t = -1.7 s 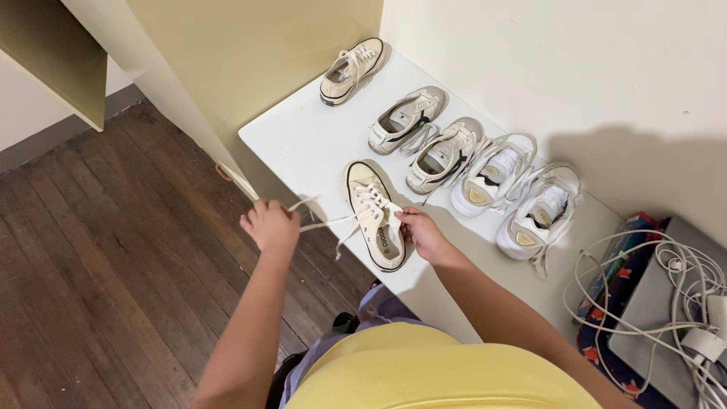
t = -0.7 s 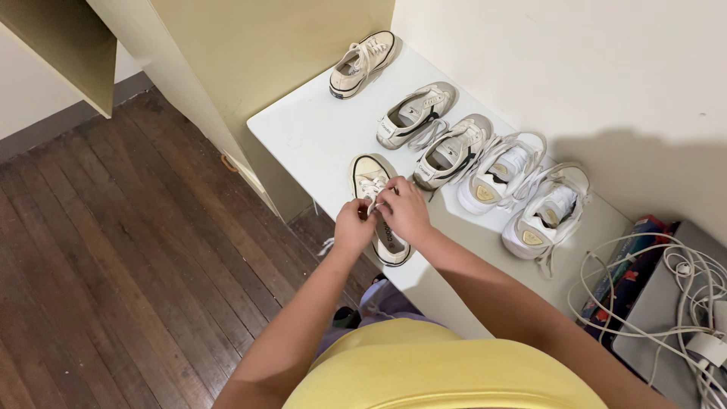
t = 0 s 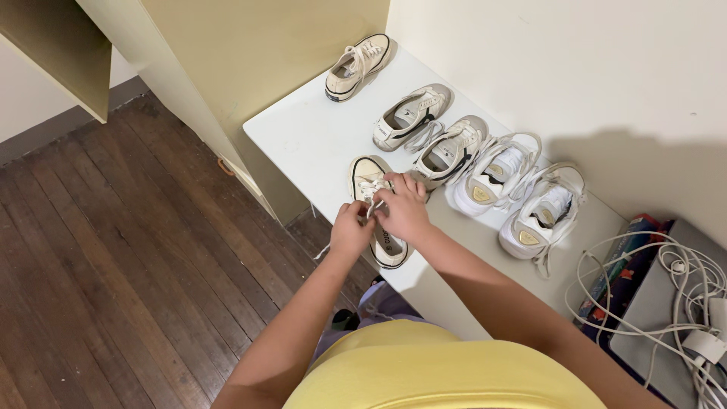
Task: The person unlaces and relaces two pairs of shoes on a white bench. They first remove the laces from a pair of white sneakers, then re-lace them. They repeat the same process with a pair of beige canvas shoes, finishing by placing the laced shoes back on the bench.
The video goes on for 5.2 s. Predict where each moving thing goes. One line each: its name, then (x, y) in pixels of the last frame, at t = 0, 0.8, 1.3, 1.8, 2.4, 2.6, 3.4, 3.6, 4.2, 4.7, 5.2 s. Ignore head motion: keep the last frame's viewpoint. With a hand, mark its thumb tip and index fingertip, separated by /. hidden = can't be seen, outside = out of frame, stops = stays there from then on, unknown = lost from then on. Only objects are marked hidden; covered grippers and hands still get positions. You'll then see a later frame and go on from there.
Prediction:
beige canvas shoe: (378, 216) (380, 212) (382, 212) (383, 213) (384, 213) (385, 216) (384, 219) (386, 230) (388, 222) (383, 215) (388, 224)
cream shoelace: (373, 199) (385, 198) (385, 196) (381, 192) (384, 195) (389, 194) (387, 194) (395, 194) (393, 198) (358, 192) (343, 191)
left hand: (374, 220)/(367, 210) (374, 220)/(368, 211) (375, 222)/(368, 213) (376, 211)/(375, 197) (377, 199)/(379, 195) (380, 206)/(383, 195) (385, 197)/(380, 186) (403, 205)/(390, 193) (390, 201)/(382, 197) (304, 163)/(312, 166) (392, 205)/(391, 193)
right hand: (379, 215)/(378, 204) (417, 189)/(427, 178) (405, 187)/(406, 185) (394, 208)/(406, 191) (397, 206)/(399, 204) (402, 206)/(402, 204) (400, 205)/(400, 204) (402, 207)/(399, 200) (400, 207)/(399, 202) (404, 208)/(401, 202) (405, 212)/(399, 203)

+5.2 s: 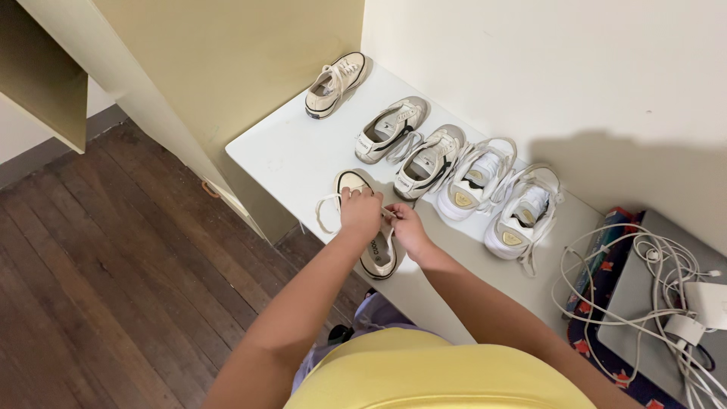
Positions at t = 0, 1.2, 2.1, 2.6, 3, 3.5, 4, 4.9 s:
cream shoelace: (328, 203) (352, 203) (364, 201) (354, 207) (381, 203) (353, 205) (370, 202) (357, 197)
left hand: (377, 214)/(376, 203) (366, 234)/(355, 216) (356, 229)/(348, 217) (355, 230)/(353, 220) (356, 230)/(353, 219) (357, 230)/(353, 218) (357, 229)/(348, 213) (344, 197)/(340, 197)
right hand: (390, 220)/(384, 212) (373, 222)/(364, 209) (381, 197)/(389, 185) (361, 219)/(364, 215) (418, 183)/(422, 184) (361, 221)/(362, 216) (399, 178)/(414, 157) (385, 213)/(385, 208)

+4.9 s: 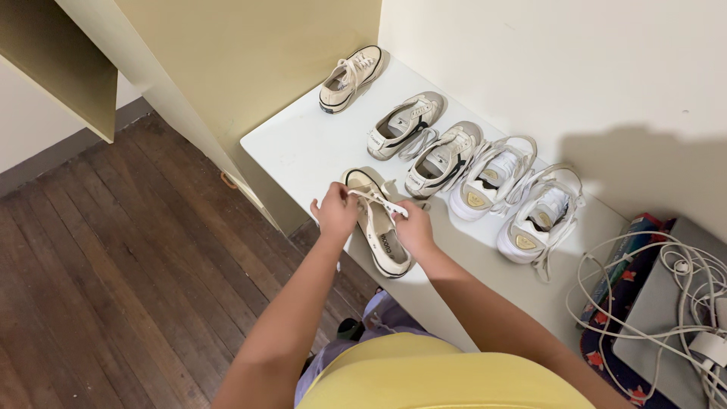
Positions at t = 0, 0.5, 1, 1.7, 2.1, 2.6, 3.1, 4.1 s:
cream shoelace: (366, 197) (357, 207) (350, 208) (362, 202) (363, 203) (344, 218) (359, 207) (369, 203)
left hand: (352, 196)/(348, 196) (350, 208)/(344, 205) (336, 195)/(345, 210) (351, 209)/(335, 185) (350, 210)/(345, 211) (298, 218)/(269, 211) (366, 234)/(350, 211) (354, 227)/(349, 218)
right hand: (394, 213)/(394, 207) (387, 219)/(384, 212) (388, 219)/(384, 214) (384, 215)/(387, 213) (386, 214)/(388, 211) (388, 212)/(390, 209) (388, 220)/(391, 219) (385, 190)/(392, 183)

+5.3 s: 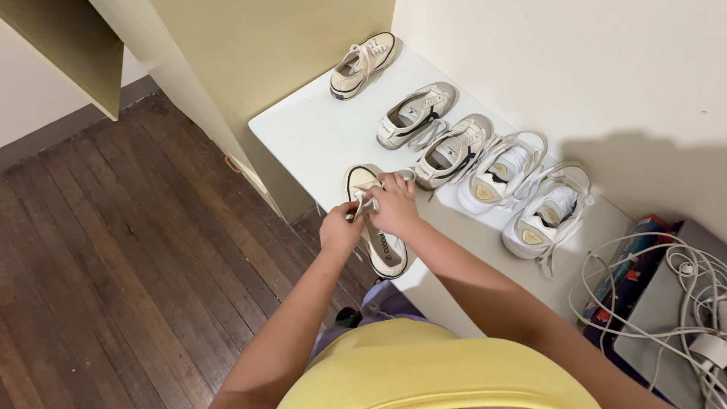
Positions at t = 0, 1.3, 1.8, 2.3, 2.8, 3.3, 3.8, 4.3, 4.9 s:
cream shoelace: (365, 197) (385, 189) (386, 187) (373, 192) (378, 194) (357, 198) (365, 199) (328, 217) (362, 197)
left hand: (362, 217)/(358, 206) (367, 200)/(367, 193) (369, 200)/(368, 188) (354, 191)/(344, 182) (361, 196)/(361, 197) (331, 198)/(317, 184) (342, 197)/(342, 194) (255, 219)/(248, 218) (388, 234)/(374, 200)
right hand: (373, 213)/(369, 199) (381, 213)/(385, 207) (398, 218)/(384, 206) (396, 219)/(383, 210) (388, 214)/(387, 211) (390, 211)/(386, 211) (389, 211)/(385, 211) (390, 211)/(385, 211) (388, 218)/(386, 203)

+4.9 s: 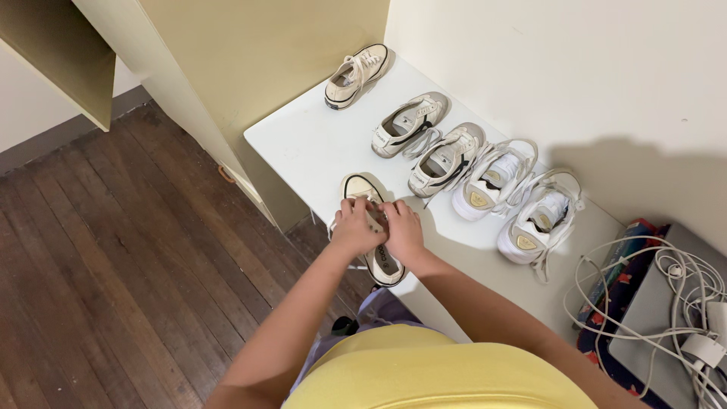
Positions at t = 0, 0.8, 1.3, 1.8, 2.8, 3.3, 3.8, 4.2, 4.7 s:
cream shoelace: (358, 203) (353, 206) (373, 197) (356, 204) (356, 207) (393, 193) (377, 183) stops
left hand: (383, 240)/(370, 206) (354, 225)/(348, 210) (355, 225)/(348, 211) (359, 226)/(351, 209) (359, 224)/(351, 209) (357, 226)/(347, 208) (365, 221)/(362, 202) (348, 203)/(347, 195) (347, 207)/(341, 205)
right hand: (383, 224)/(382, 209) (363, 213)/(360, 204) (393, 190)/(401, 179) (365, 209)/(367, 206) (362, 218)/(363, 210) (419, 152)/(420, 157) (373, 219)/(380, 202) (378, 217)/(381, 207) (378, 212)/(379, 205)

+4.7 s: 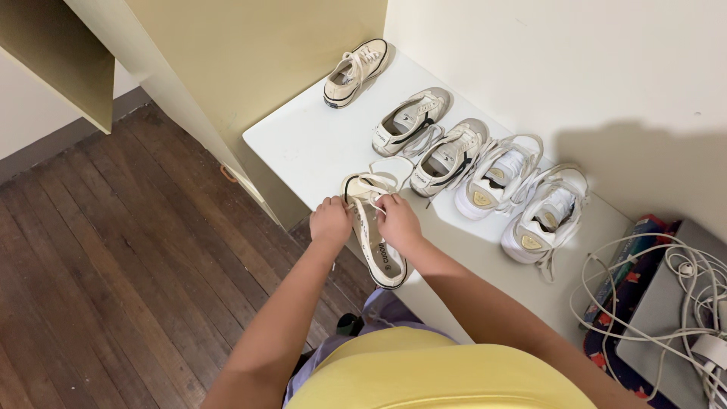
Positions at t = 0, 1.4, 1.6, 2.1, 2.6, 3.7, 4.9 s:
cream shoelace: (373, 184) (362, 198) (361, 195) (335, 207) (357, 198) (353, 203) (301, 221)
left hand: (347, 208)/(341, 205) (346, 208)/(343, 206) (343, 209)/(336, 207) (276, 222)/(267, 220) (345, 209)/(341, 206) (342, 214)/(339, 199) (304, 195)/(306, 196)

